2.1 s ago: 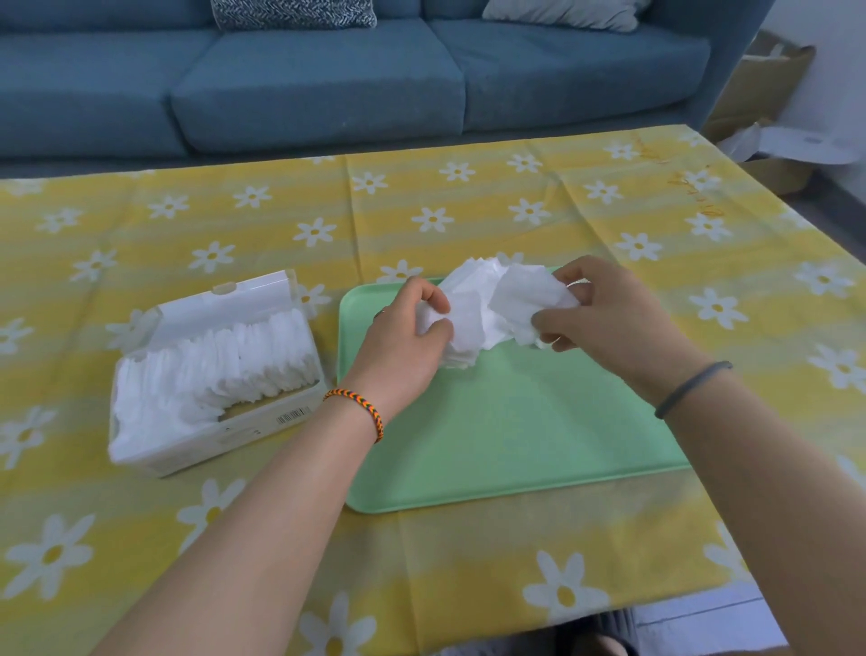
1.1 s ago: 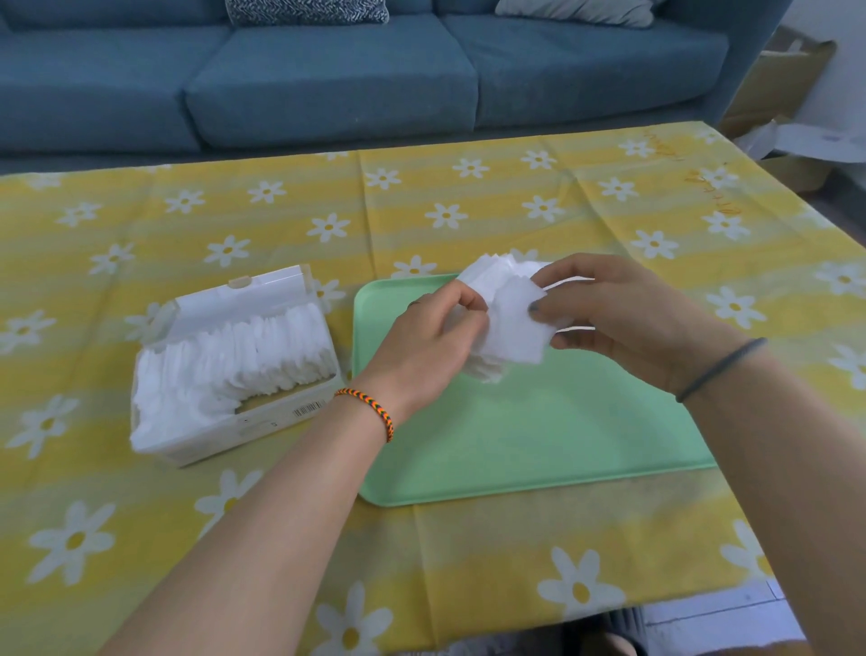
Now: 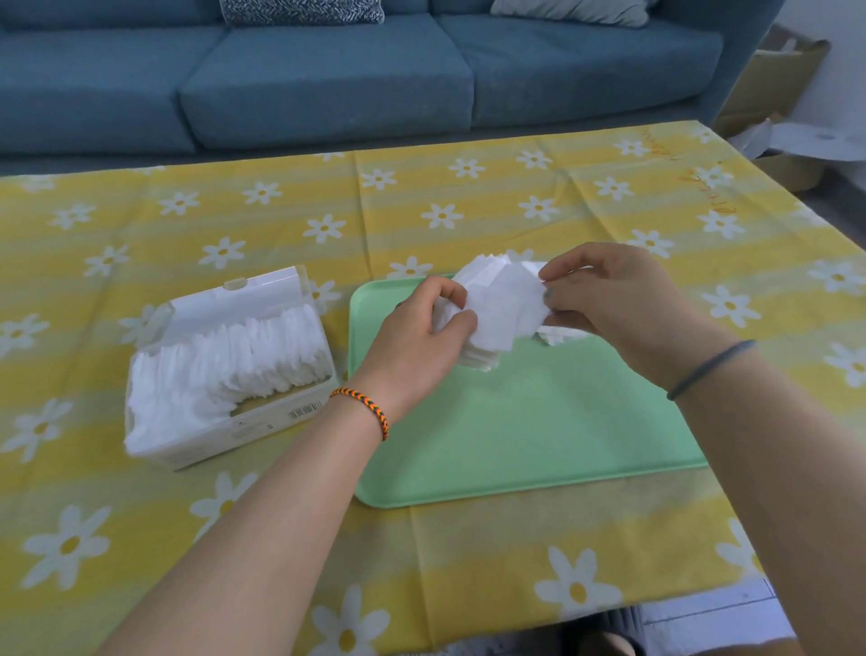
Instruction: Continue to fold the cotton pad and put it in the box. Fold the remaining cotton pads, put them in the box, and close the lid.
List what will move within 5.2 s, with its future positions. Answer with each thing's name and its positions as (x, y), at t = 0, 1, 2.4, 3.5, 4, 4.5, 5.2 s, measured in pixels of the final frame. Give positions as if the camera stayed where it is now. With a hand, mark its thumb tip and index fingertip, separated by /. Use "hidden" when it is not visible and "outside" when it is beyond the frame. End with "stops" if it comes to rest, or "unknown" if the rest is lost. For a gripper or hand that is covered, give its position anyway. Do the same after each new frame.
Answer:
white cardboard box of cotton pads: (231, 372) (231, 372) (231, 372) (227, 374) (207, 379) stops
stack of white cotton pads: (476, 329) (473, 314) (414, 302) (265, 401) (256, 397) (273, 389) (254, 387)
left hand: (471, 312)/(468, 307) (443, 294)/(448, 300) (407, 290)/(387, 266) (208, 398)/(155, 347) (188, 400)/(152, 404) (219, 398)/(189, 406) (218, 410)/(182, 419)
right hand: (553, 301)/(542, 285) (485, 302)/(501, 303) (409, 260)/(391, 282) (188, 376)/(229, 334) (180, 374)/(228, 354) (198, 347)/(209, 374) (179, 321)/(204, 368)

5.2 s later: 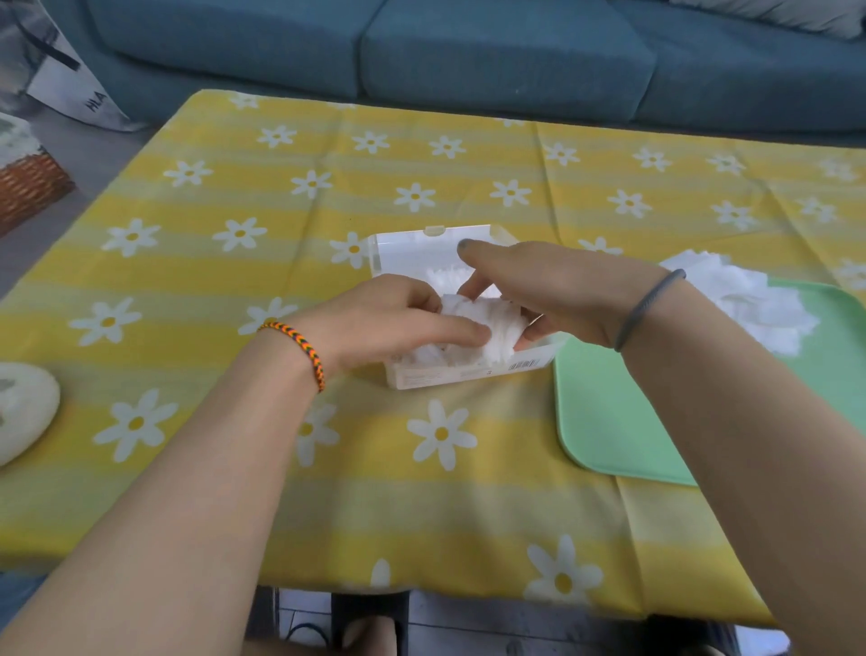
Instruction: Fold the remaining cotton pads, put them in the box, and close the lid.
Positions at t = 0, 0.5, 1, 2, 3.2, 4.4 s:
stack of white cotton pads: (476, 329) (481, 327) (475, 325) (455, 337) stops
left hand: (492, 341)/(433, 341) (492, 332)/(450, 350) (471, 334)/(459, 339) (436, 301)/(394, 300) (408, 314)/(393, 306) (657, 334)/(646, 300)
right hand: (462, 249)/(454, 300) (459, 246)/(451, 294) (450, 271)/(438, 329) (469, 303)/(460, 335) (470, 395)/(453, 320) (698, 338)/(689, 303)

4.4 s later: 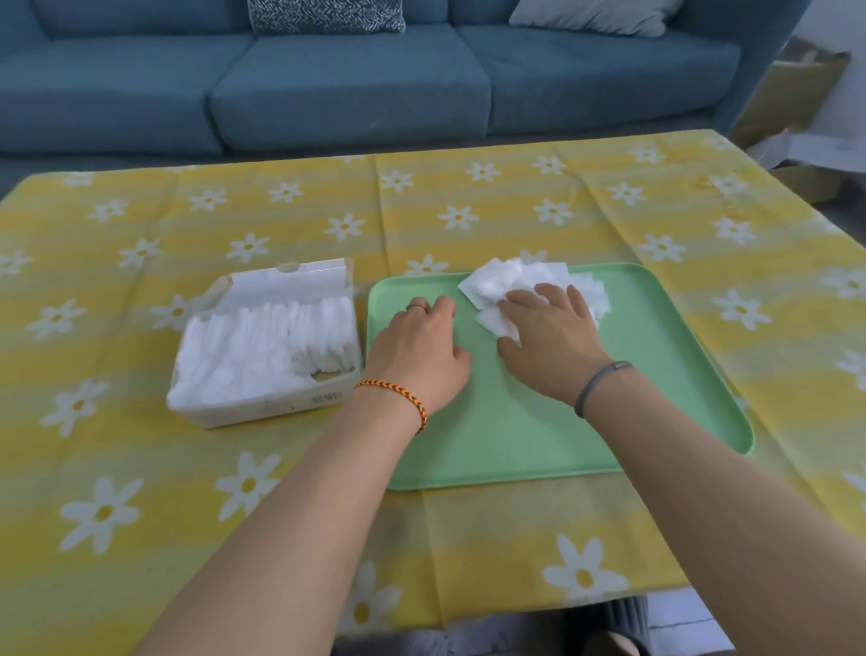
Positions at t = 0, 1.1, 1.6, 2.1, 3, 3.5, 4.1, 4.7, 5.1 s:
stack of white cotton pads: (498, 322) (473, 317) (444, 321) (457, 322) (474, 305) (464, 308) (457, 316) (458, 306) (449, 313)
white cotton pad: hidden hidden (517, 312) (485, 307) (548, 276) (500, 316) (505, 317) (505, 307) (489, 306)
left hand: (454, 341)/(447, 309) (456, 303)/(451, 285) (417, 311)/(448, 300) (453, 292)/(460, 306) (460, 284)/(452, 314) (467, 286)/(456, 306) (456, 284)/(463, 300) (447, 284)/(457, 294) (446, 285)/(458, 290)
right hand: (503, 335)/(498, 303) (509, 306)/(506, 288) (523, 357)/(500, 342) (503, 307)/(510, 295) (573, 279)/(565, 257) (503, 304)/(492, 292) (510, 314)/(499, 301) (509, 296)/(499, 282) (500, 308)/(493, 295)

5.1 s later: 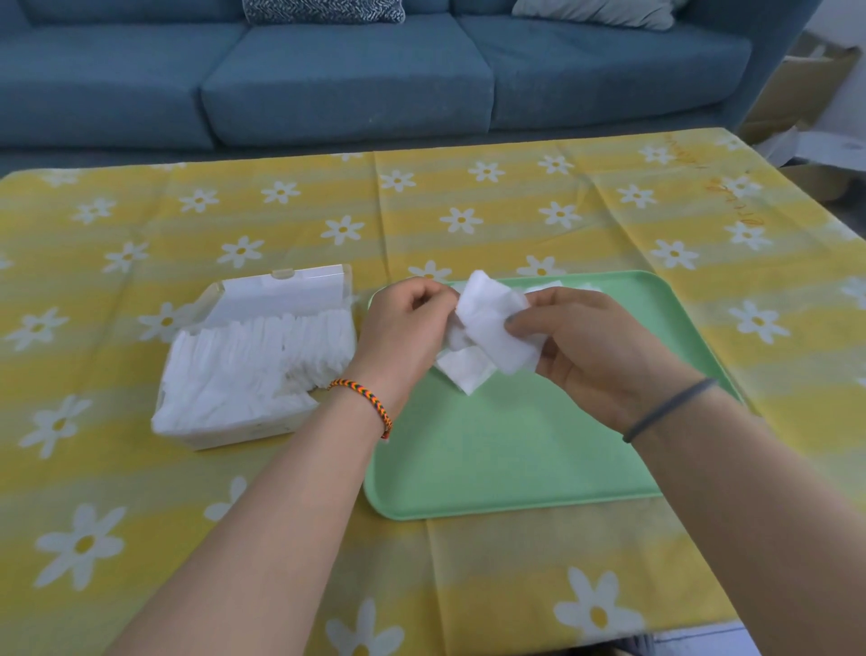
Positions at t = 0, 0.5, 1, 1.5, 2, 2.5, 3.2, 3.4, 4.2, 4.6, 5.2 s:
stack of white cotton pads: (455, 329) (460, 329) (460, 332) (472, 343) (472, 335) (492, 347) (495, 326) (492, 323) (484, 320) (483, 330) (422, 324)
white cotton pad: (498, 322) (498, 327) (522, 312) (506, 346) (525, 312) (503, 350) hidden hidden hidden hidden hidden
left hand: (452, 300)/(464, 305) (464, 306)/(465, 313) (456, 280)/(469, 310) (468, 296)/(474, 316) (454, 320)/(451, 293) (483, 320)/(486, 326) (470, 334)/(471, 296) (464, 332)/(465, 290) (477, 313)/(467, 297) (482, 322)/(474, 285) (387, 315)/(420, 296)
right hand: (510, 325)/(502, 311) (511, 330)/(506, 318) (532, 292)/(531, 293) (503, 318)/(504, 320) (536, 288)/(531, 288) (508, 322)/(506, 303) (543, 321)/(540, 301) (558, 312)/(551, 296) (518, 321)/(517, 303) (487, 266)/(475, 292) (477, 342)/(453, 342)

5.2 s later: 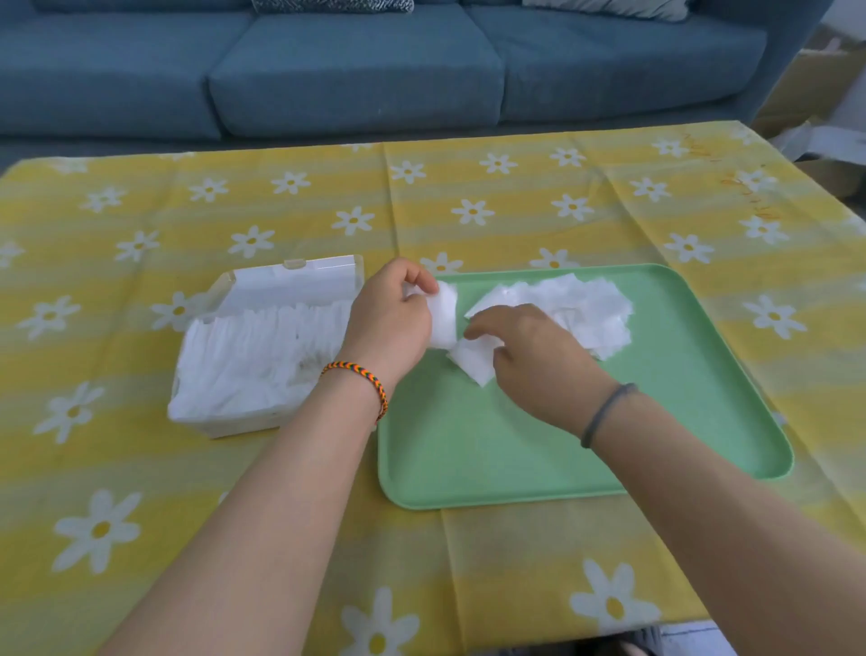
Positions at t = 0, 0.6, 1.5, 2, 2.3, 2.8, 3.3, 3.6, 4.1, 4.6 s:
stack of white cotton pads: (436, 315) (431, 318) (486, 313) (473, 308) (479, 324) (492, 310) (490, 320) (483, 321) (441, 308) (455, 315)
white cotton pad: (476, 360) (492, 365) (492, 309) hidden hidden hidden hidden hidden hidden hidden
white cotton pad: hidden hidden hidden (548, 289) (504, 289) (495, 305) hidden hidden hidden hidden
left hand: (401, 306)/(434, 287) (390, 305)/(418, 288) (456, 281)/(465, 293) (442, 277)/(455, 289) (469, 278)/(478, 291) (483, 291)/(477, 290) (465, 300)/(461, 274) (465, 305)/(461, 277) (404, 309)/(427, 287) (432, 308)/(450, 291)
right hand: (492, 334)/(466, 334) (494, 354)/(489, 348) (516, 294)/(504, 301) (568, 289)/(563, 276) (518, 283)/(516, 272) (503, 301)/(502, 293) (501, 249)/(486, 275) (495, 249)/(476, 279) (509, 336)/(481, 331) (530, 302)/(523, 286)

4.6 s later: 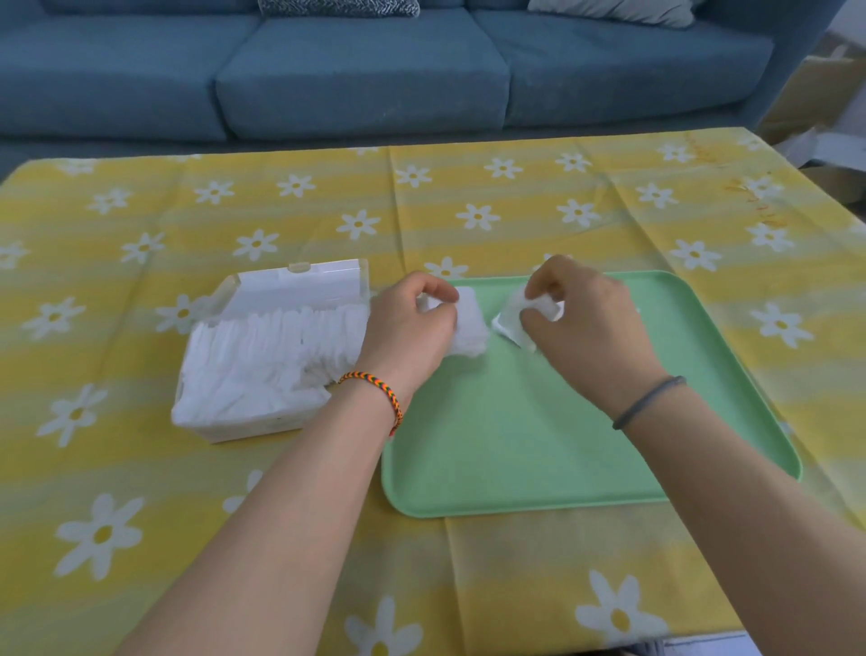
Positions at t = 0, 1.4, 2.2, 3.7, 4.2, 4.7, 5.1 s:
stack of white cotton pads: (461, 321) (474, 327) (488, 340) (494, 329) (488, 325) (489, 327) (497, 334)
white cotton pad: hidden (527, 315) (515, 288) hidden hidden hidden hidden
left hand: (439, 313)/(457, 296) (438, 299)/(461, 294) (481, 309)/(485, 301) (492, 325)/(488, 288) (459, 318)/(464, 283) (463, 325)/(490, 305) (480, 331)/(505, 306)
right hand: (538, 308)/(530, 292) (539, 366)/(503, 337) (535, 285)/(536, 261) (497, 309)/(493, 306) (560, 311)/(545, 289) (574, 329)/(548, 307) (554, 294)/(563, 273)

